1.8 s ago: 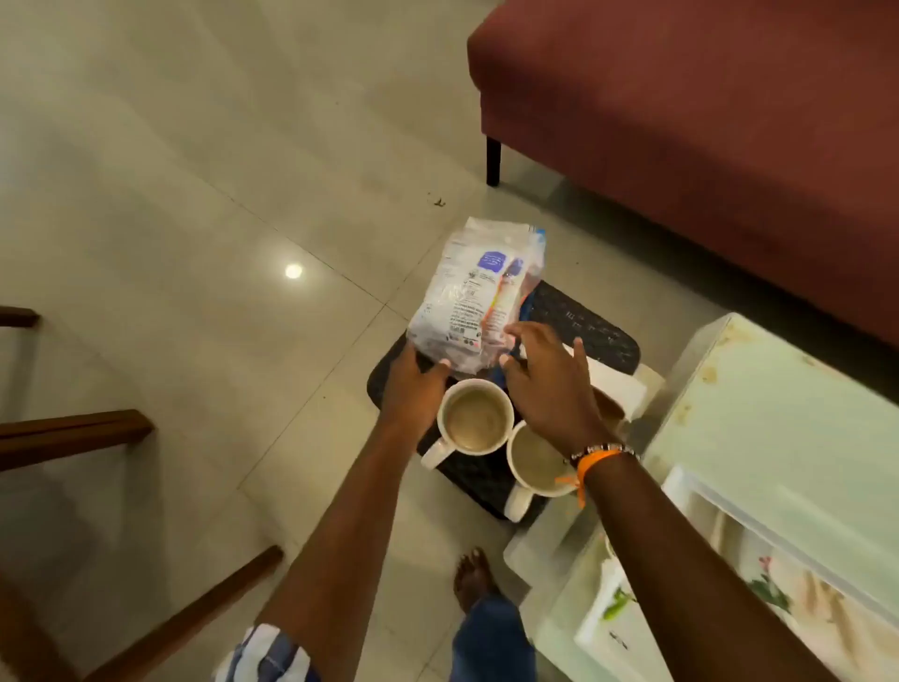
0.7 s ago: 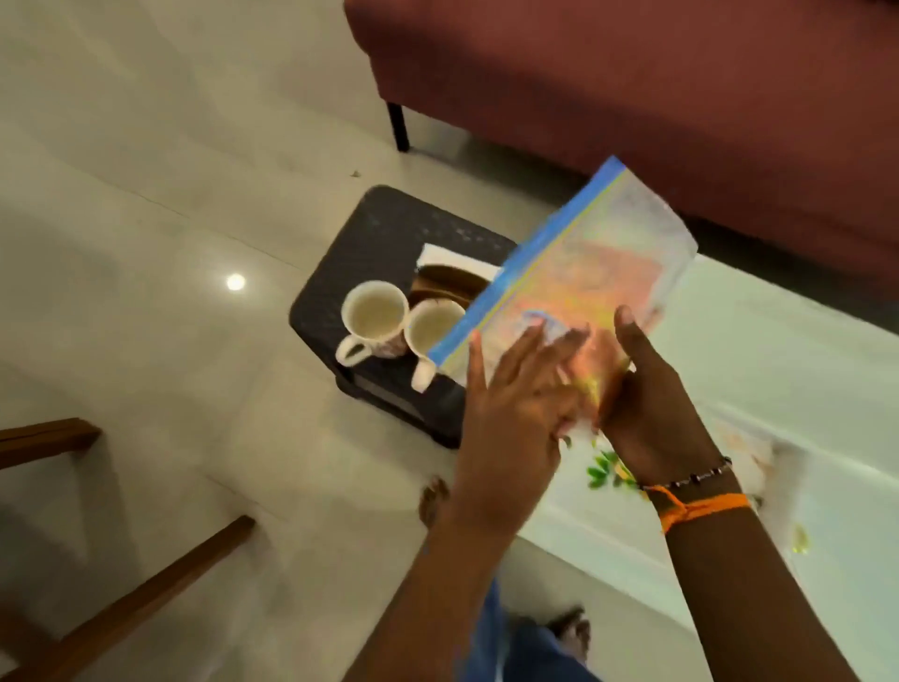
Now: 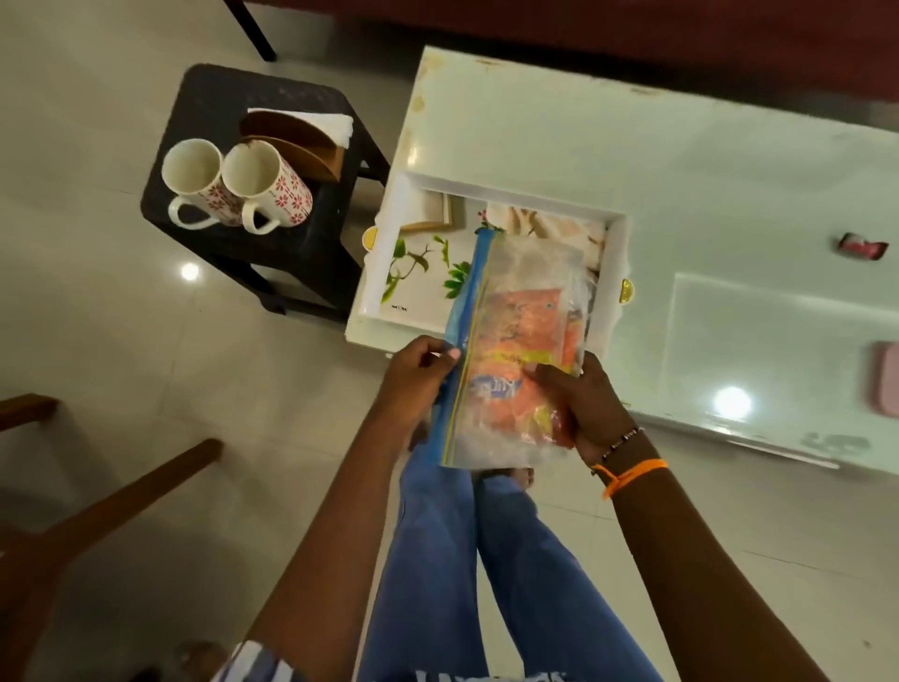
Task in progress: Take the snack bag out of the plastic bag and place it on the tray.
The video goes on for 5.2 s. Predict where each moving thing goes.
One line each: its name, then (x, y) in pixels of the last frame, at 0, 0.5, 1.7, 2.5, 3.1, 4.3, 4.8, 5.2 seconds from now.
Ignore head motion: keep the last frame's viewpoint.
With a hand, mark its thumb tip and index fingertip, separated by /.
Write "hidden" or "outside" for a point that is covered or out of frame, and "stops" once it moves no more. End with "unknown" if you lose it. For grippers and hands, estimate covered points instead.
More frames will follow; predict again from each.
clear zip bag with blue seal: (513, 349) (443, 357) (392, 341) (486, 278) (495, 307) (426, 312) (462, 285) (499, 281)
orange Kurkure snack packet: hidden hidden hidden (634, 240) (608, 322) stops
orange Kurkure snack packet: hidden hidden hidden hidden hidden (413, 332) (519, 287) (643, 238)
left hand: (457, 350)/(458, 359) (466, 345)/(451, 355) (341, 335)/(330, 351) (509, 301)/(503, 309) (498, 334)/(486, 348) (370, 304)/(378, 310) (484, 272)/(479, 287) (509, 268)/(502, 278)
right hand: (523, 372)/(539, 350) (444, 306)/(442, 323) (369, 360)/(359, 369) (640, 284)/(643, 236) (601, 365)/(609, 334) (384, 292)/(384, 288) (542, 283)/(532, 258) (663, 270)/(702, 263)

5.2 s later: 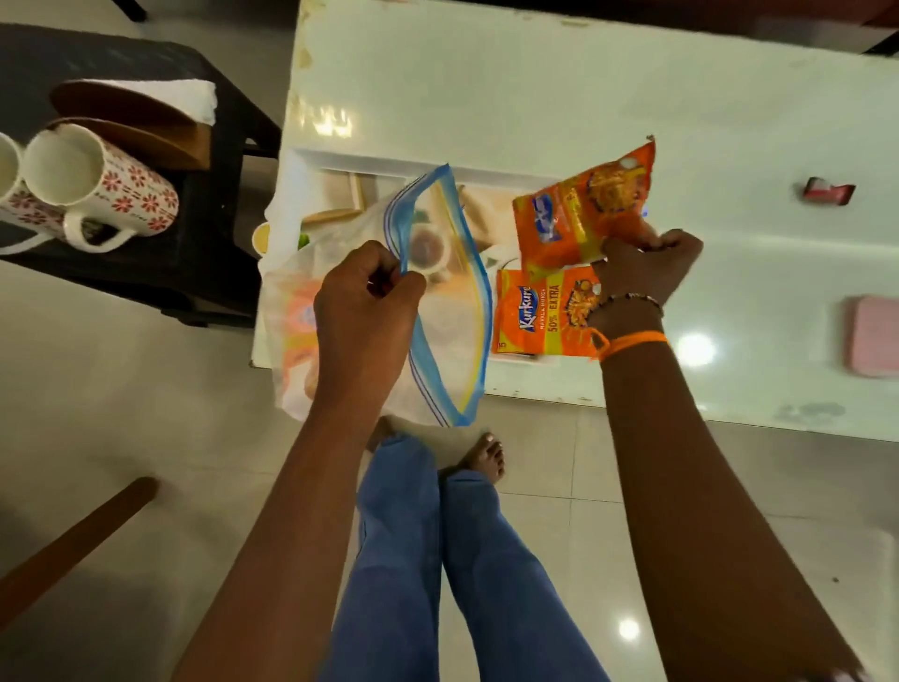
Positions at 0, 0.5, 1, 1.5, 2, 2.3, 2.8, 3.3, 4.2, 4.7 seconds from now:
clear zip bag with blue seal: (400, 295) (387, 304) (265, 368) (178, 378) (277, 345) (286, 341) (235, 374) (258, 404) (302, 398) (330, 386)
orange Kurkure snack packet: (586, 211) (541, 229) stops
orange Kurkure snack packet: hidden hidden (308, 343) (251, 342) (481, 173) (454, 176) stops
orange Kurkure snack packet: hidden hidden hidden hidden hidden hidden (269, 394) (262, 389) (443, 302) (432, 283)
left hand: (414, 274)/(401, 292) (384, 292)/(373, 320) (181, 377)/(187, 390) (178, 395)/(182, 405) (270, 354)/(256, 381) (284, 356)/(272, 379) (211, 403)/(220, 417) (231, 445)/(236, 453) (296, 394)/(292, 414) (259, 368)/(267, 367)

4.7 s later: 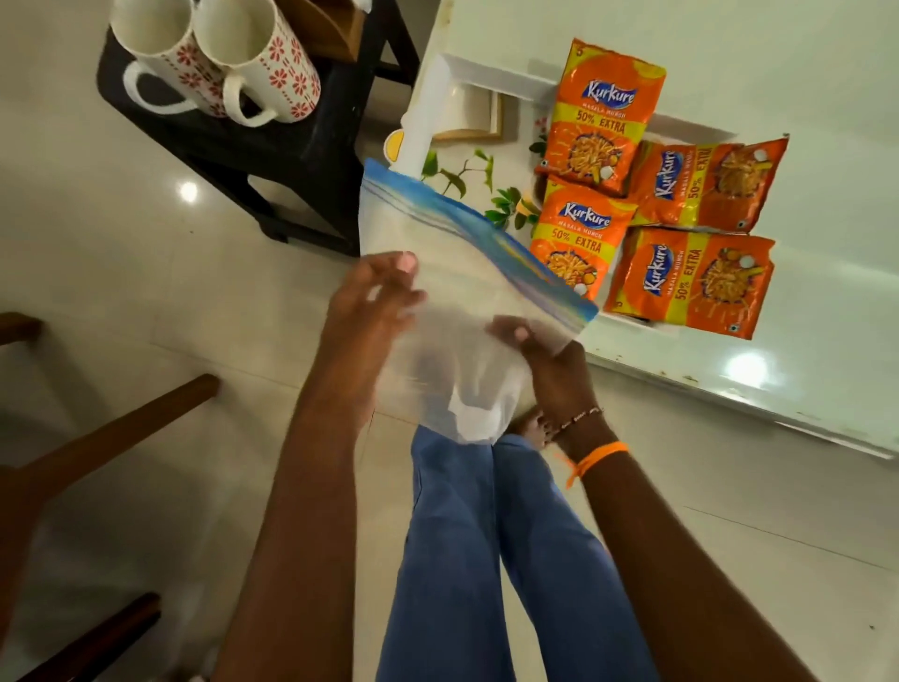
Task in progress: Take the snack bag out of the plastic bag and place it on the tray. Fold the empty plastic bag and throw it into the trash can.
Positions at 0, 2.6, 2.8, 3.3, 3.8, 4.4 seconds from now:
clear zip bag with blue seal: (464, 302) (508, 317) (485, 284) (401, 175) (449, 100) (695, 151)
left hand: (418, 261)/(419, 265) (422, 234)/(468, 248) (455, 281)/(437, 237) (360, 174)/(349, 152) (426, 104)/(425, 76) (631, 147)/(693, 123)
right hand: (516, 335)/(501, 324) (577, 302)/(550, 293) (558, 233)/(533, 230) (429, 198)/(429, 163) (524, 93)/(516, 90) (783, 133)/(681, 164)

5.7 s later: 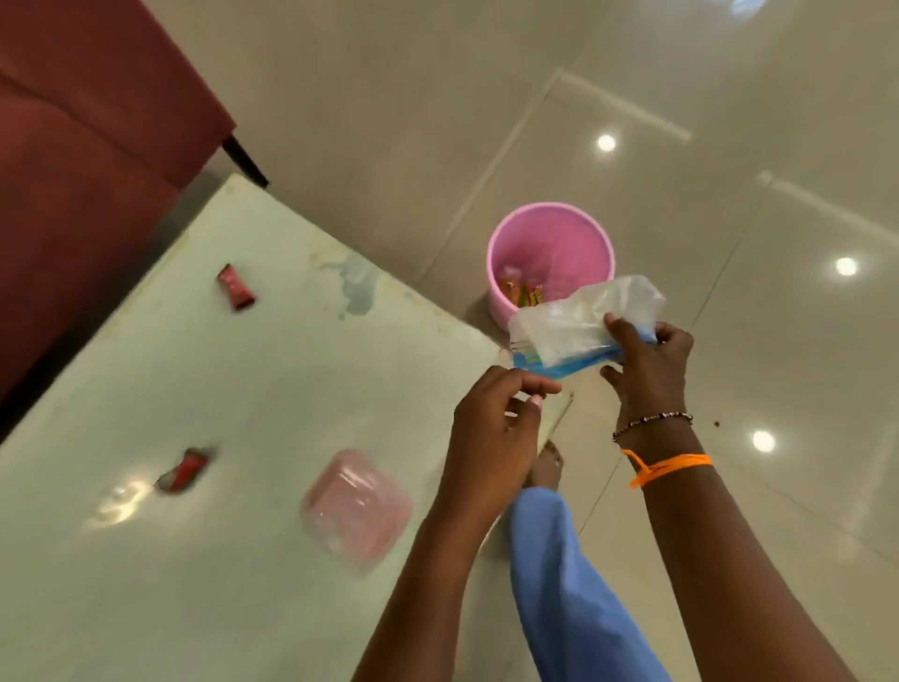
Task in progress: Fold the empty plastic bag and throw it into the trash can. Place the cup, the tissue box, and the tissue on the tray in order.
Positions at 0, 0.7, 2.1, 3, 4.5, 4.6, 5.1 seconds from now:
clear zip bag with blue seal: (587, 326) (552, 234) hidden hidden hidden hidden hidden
left hand: (536, 400)/(568, 393) (539, 266)/(553, 257) outside outside outside outside outside
right hand: (606, 313)/(642, 325) (576, 236)/(563, 242) outside outside outside outside outside

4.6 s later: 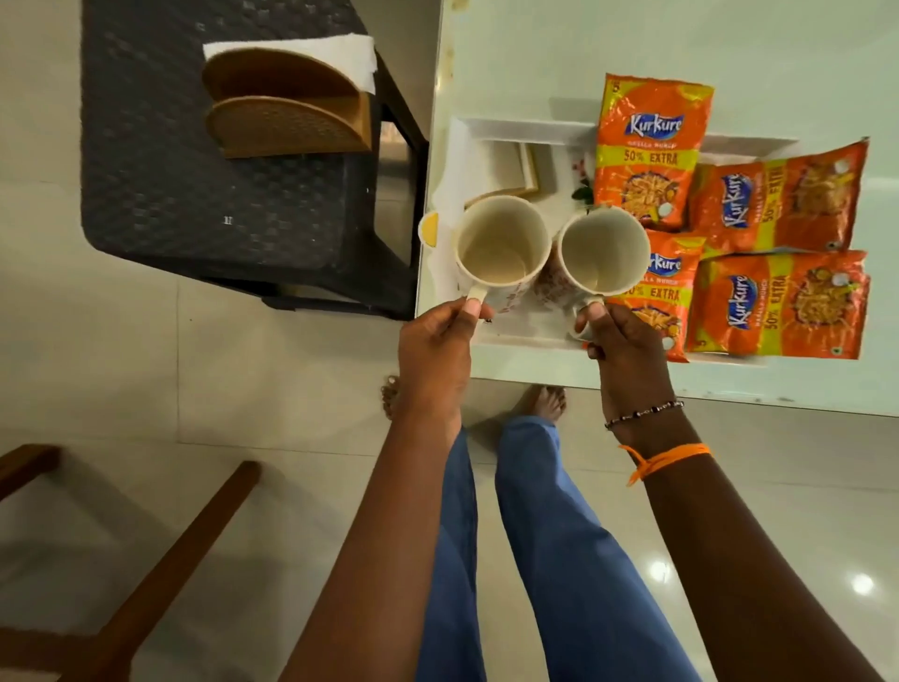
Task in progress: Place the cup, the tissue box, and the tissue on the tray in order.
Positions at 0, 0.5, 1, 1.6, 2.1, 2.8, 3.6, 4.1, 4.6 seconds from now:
white mug with red flowers: (501, 249) (500, 279) (494, 288) stops
white mug with red flowers: (600, 256) (591, 281) stops
wooden tissue holder: (288, 103) (288, 103) (288, 103) (288, 103) (290, 147) (510, 192) (534, 219) (527, 236) (527, 236)
folded white tissues: (302, 51) (302, 51) (302, 51) (302, 51) (302, 51) (302, 51) (302, 51) (302, 51) (295, 72)
left hand: (478, 299)/(499, 308) (486, 335)/(503, 331) (465, 331)/(472, 321) (277, 236)/(283, 212) (257, 205)/(264, 197) (443, 196)/(428, 160) (483, 200)/(488, 214) (355, 176)/(371, 171) (270, 159)/(284, 154)
right hand: (591, 302)/(580, 322) (581, 331)/(568, 338) (603, 323)/(612, 333) (331, 136)/(336, 78) (296, 142)/(287, 85) (566, 209)/(575, 151) (573, 235)/(583, 184) (427, 148)/(434, 130) (329, 65)/(337, 67)

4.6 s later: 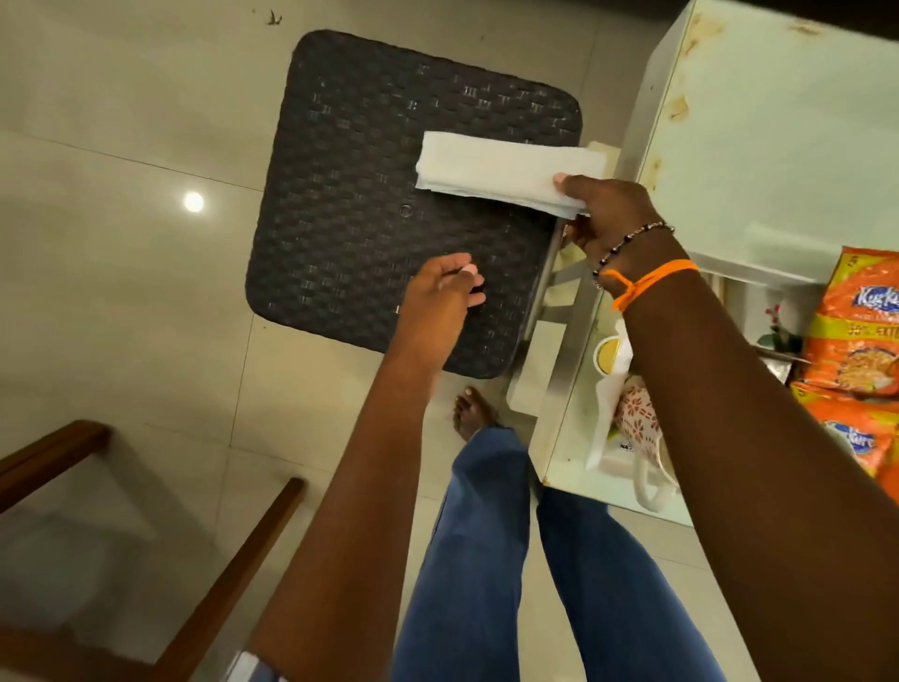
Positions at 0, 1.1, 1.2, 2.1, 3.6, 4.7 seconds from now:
orange Kurkure snack packet: (860, 323) (860, 323) (860, 323) (860, 323) outside (898, 326)
folded white tissues: (506, 172) (776, 364) (777, 367) (780, 377) stops
left hand: (471, 267)/(475, 254) (695, 358)/(718, 334) (702, 357)/(719, 335) (765, 335)/(781, 312) outside (863, 589)/(887, 592)
right hand: (551, 176)/(562, 183) (835, 382)/(845, 356) (830, 384)/(842, 363) outside outside outside

